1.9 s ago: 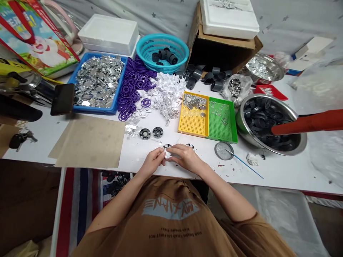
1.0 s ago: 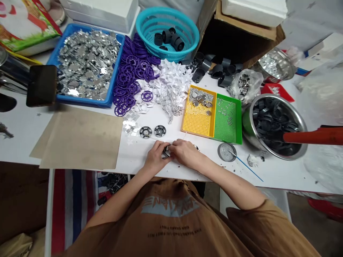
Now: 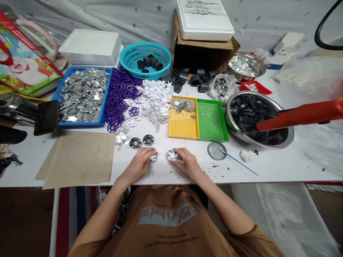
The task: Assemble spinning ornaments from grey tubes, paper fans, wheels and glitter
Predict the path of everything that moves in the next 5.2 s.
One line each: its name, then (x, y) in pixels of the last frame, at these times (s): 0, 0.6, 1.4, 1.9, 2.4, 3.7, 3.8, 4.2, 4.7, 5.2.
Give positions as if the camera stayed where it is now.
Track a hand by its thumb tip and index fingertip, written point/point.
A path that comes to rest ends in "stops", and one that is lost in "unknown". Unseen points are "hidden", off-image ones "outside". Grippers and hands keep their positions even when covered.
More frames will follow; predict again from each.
black wheel with white paper fan: (153, 156) hidden hidden (168, 150) (169, 150) (152, 144) stops
black wheel with white paper fan: (172, 155) (167, 156) (160, 158) (170, 143) stops
left hand: (149, 158)/(159, 153) (168, 164)/(173, 156) (160, 164)/(161, 153) (171, 149)/(173, 141) (169, 153)/(171, 147) (169, 146)/(174, 144) (169, 146)/(174, 144) (169, 146)/(174, 144) (169, 146)/(174, 144) (170, 145)/(173, 135)
right hand: (174, 161)/(173, 151) (215, 149)/(213, 146) (233, 145)/(232, 141) (231, 149)/(231, 145) (222, 148)/(221, 144) (197, 91)/(196, 82) (196, 92)/(197, 83) (200, 89)/(199, 80) (191, 84)/(193, 81) (201, 118)/(194, 112)

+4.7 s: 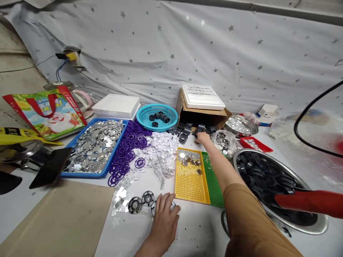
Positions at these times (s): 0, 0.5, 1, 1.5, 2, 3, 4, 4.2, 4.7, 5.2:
black wheel with white paper fan: (173, 206) (173, 206) (173, 206) (173, 206) (173, 206) (173, 206) (173, 206) (166, 203) (199, 229) (215, 243)
grey plastic tube: hidden (201, 176) (187, 244) outside (190, 254) (184, 249) stops
grey plastic tube: hidden (226, 206) outside outside outside (204, 256) stops
left hand: (174, 214)/(180, 211) (176, 213)/(179, 199) (190, 256)/(189, 228) outside/(203, 244) outside/(207, 226) (146, 180)/(147, 172) (150, 220)/(162, 198) (153, 226)/(162, 205) (180, 247)/(182, 242) outside/(181, 224)
right hand: (194, 137)/(196, 134) (209, 181)/(202, 172) (219, 230)/(201, 227) outside/(204, 239) (207, 251)/(208, 224) (209, 237)/(209, 222) (184, 227)/(175, 209) (176, 210)/(162, 199) (198, 246)/(194, 219) outside/(213, 232)

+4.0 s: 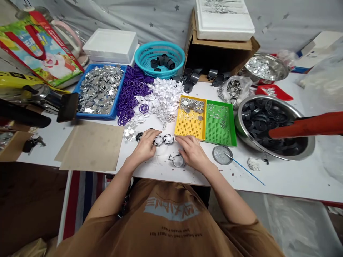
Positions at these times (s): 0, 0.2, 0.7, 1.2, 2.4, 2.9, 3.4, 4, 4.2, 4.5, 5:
black wheel with white paper fan: (168, 139) (167, 139) (191, 152) (203, 160) (188, 157) (188, 158) (185, 161) (186, 163) (185, 166) (187, 167) (192, 168)
grey plastic tube: (178, 161) (178, 161) (178, 161) (178, 161) (179, 170) (179, 166) (179, 165) (180, 164) (181, 165) (182, 166) (185, 166)
left hand: (153, 145)/(163, 132) (155, 148)/(162, 135) (175, 159)/(177, 157) (177, 169)/(178, 149) (179, 180)/(183, 162) (184, 177)/(184, 159) (185, 174)/(183, 162) (184, 172)/(187, 157) (182, 169)/(187, 158) (186, 173)/(187, 159) (185, 171)/(191, 159)
right hand: (180, 150)/(173, 139) (175, 142)/(163, 134) (188, 159)/(188, 144) (199, 168)/(202, 151) (188, 166)/(184, 150) (185, 166)/(184, 152) (182, 169)/(184, 152) (182, 173)/(185, 153) (187, 174)/(183, 155) (190, 172)/(183, 157) (189, 173)/(189, 160)

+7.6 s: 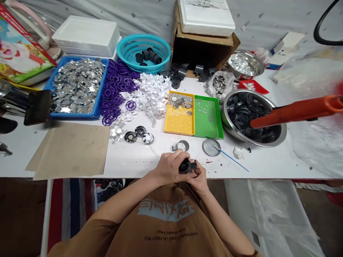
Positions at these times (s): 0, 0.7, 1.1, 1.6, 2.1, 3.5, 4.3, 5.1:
black wheel with white paper fan: (189, 167) (181, 159) (182, 161) (186, 162) (182, 158) (182, 165) (180, 162) (176, 161)
grey plastic tube: (186, 166) (178, 158) (180, 160) (180, 158) (182, 158) (182, 165) (176, 155) (177, 152)
left hand: (195, 174)/(188, 158) (182, 164)/(179, 150) (185, 167)/(181, 153) (176, 150)/(178, 153) (192, 170)/(185, 149) (194, 173)/(188, 157) (172, 149)/(174, 143) (174, 166)/(174, 140)
right hand: (183, 176)/(186, 162) (181, 168)/(187, 153) (181, 170)/(187, 156) (182, 166)/(187, 153) (186, 172)/(185, 157) (186, 177)/(183, 160) (187, 170)/(183, 150) (173, 167)/(182, 140)

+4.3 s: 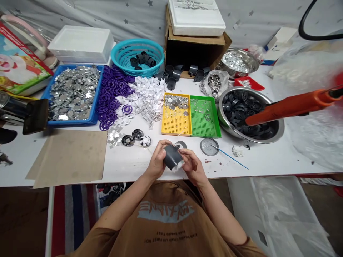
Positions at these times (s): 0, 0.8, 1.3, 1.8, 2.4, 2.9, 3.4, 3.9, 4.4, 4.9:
black wheel with white paper fan: (145, 141) (145, 141) (145, 141) (145, 141) (145, 141) (143, 145) (197, 130) (213, 145) (198, 148) (195, 151)
black wheel with white paper fan: (177, 163) (173, 162) (174, 160) (172, 165) (169, 161) (149, 148) stops
grey plastic tube: (172, 157) (173, 154) (174, 157) (171, 160) (169, 162) (149, 149) stops
left hand: (167, 150)/(171, 145) (171, 167)/(170, 142) (172, 164)/(172, 149) (172, 167)/(169, 154) (161, 162)/(158, 157) unknown
right hand: (184, 172)/(180, 152) (170, 169)/(178, 142) (174, 163)/(178, 148) (173, 162)/(171, 149) (179, 151)/(181, 138) (152, 145)/(140, 139) (193, 138)/(205, 124) (203, 147)/(213, 137) (191, 151)/(195, 139) (187, 156)/(196, 144)

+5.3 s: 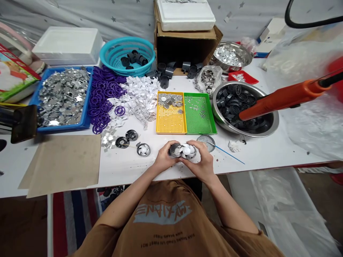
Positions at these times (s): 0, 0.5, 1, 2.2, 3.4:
black wheel with white paper fan: (188, 151) (188, 152) (186, 152) (180, 156) (183, 162)
grey plastic tube: (175, 151) (177, 154) (176, 155) (175, 157) (178, 159)
left hand: (183, 159)/(179, 144) (184, 165)/(183, 147) (183, 167)/(180, 148) (182, 164)/(181, 149) (179, 162)/(182, 152)
right hand: (181, 157)/(188, 143) (184, 157)/(187, 143) (184, 159)/(184, 143) (175, 164)/(178, 148) (182, 166)/(178, 152)

